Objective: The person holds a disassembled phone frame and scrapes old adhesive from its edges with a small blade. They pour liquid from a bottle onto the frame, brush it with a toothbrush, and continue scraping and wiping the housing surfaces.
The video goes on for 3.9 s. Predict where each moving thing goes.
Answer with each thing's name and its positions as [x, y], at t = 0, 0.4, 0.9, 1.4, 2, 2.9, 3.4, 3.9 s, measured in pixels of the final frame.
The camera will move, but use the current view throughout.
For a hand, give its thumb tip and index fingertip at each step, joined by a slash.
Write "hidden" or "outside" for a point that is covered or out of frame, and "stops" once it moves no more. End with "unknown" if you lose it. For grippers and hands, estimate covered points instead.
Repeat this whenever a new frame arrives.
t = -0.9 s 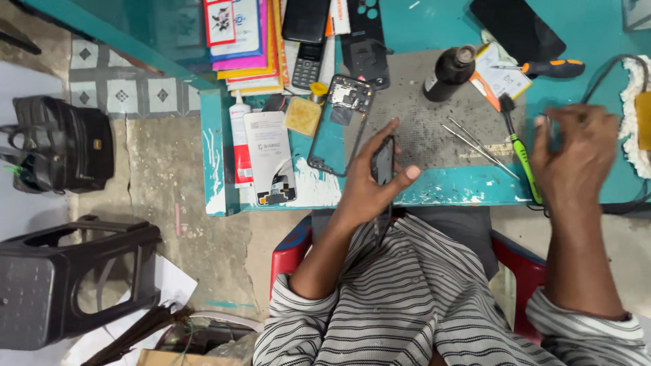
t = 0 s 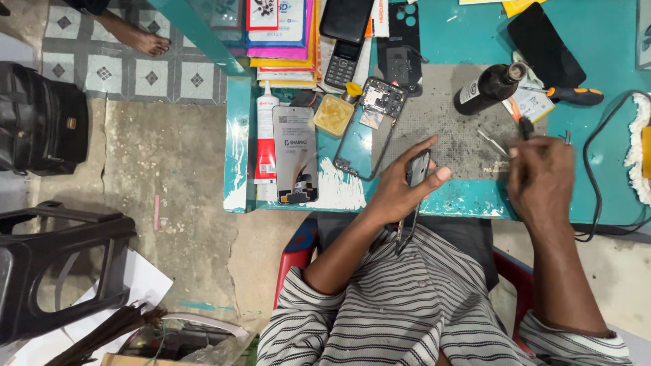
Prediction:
disassembled phone frame with silver plate: [412, 200] [406, 203] [395, 206] [412, 213] [425, 229] [468, 249] [470, 247] [463, 238]
green and black toothbrush: [528, 135] [557, 159] outside outside outside outside outside [600, 172]
left hand: [447, 176]/[435, 140] [436, 175]/[431, 144] [414, 162]/[417, 147] [396, 137]/[449, 151] [401, 145]/[473, 166] [369, 190]/[504, 162] [365, 227]/[493, 145] [326, 172]/[518, 133]
right hand: [519, 156]/[520, 145] [532, 156]/[534, 145] [533, 138]/[541, 107] [530, 132]/[521, 147] [559, 146]/[536, 173] [522, 209]/[527, 182] [565, 191]/[573, 176] [540, 172]/[540, 163]

